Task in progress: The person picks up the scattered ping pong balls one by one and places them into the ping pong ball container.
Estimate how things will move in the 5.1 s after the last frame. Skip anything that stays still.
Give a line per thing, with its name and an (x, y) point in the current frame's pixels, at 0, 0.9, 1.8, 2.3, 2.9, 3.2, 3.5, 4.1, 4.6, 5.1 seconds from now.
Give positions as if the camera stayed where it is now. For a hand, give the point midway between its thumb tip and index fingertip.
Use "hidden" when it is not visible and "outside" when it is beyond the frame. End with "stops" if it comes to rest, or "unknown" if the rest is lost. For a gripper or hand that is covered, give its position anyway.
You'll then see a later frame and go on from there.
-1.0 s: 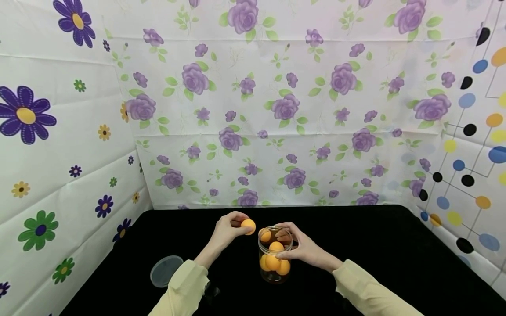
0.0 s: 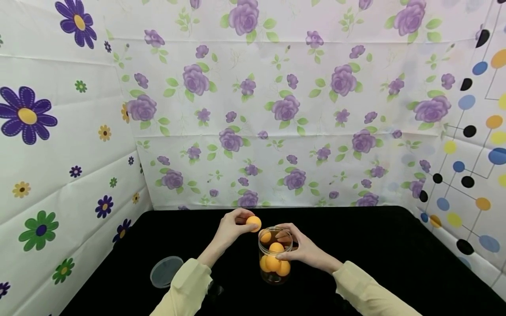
orange ping pong ball: (254, 224) (265, 224) (275, 230) (283, 247) stops
left hand: (253, 218) (264, 219) (274, 224) (274, 222) (267, 216) (263, 215) (256, 214) (253, 219) (252, 224) (254, 226)

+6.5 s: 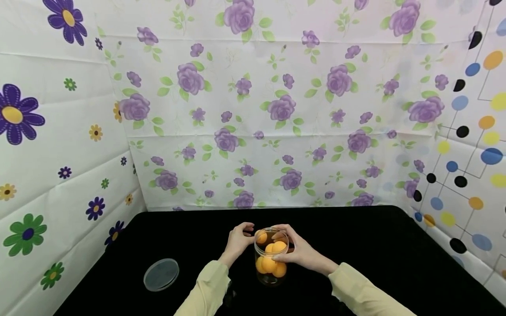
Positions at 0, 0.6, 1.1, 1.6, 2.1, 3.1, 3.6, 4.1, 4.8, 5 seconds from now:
orange ping pong ball: (261, 237) (261, 237) (261, 237) (261, 237) (262, 238) (258, 235) (256, 235) (256, 234) (253, 231) (253, 230)

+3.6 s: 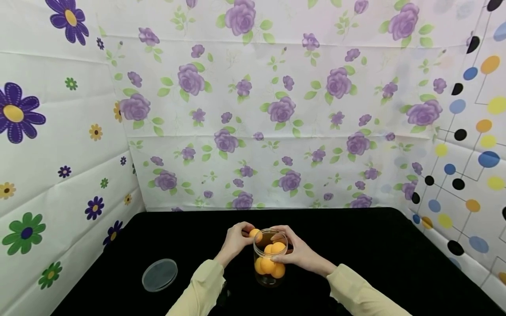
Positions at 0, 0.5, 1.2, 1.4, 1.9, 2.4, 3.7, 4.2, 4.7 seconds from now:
orange ping pong ball: (255, 235) (255, 234) (252, 232) (252, 231) (251, 225) (250, 221) (263, 226) (262, 227) (263, 246)
left hand: (254, 232) (253, 231) (251, 229) (250, 228) (249, 222) (247, 218) (259, 222) stops

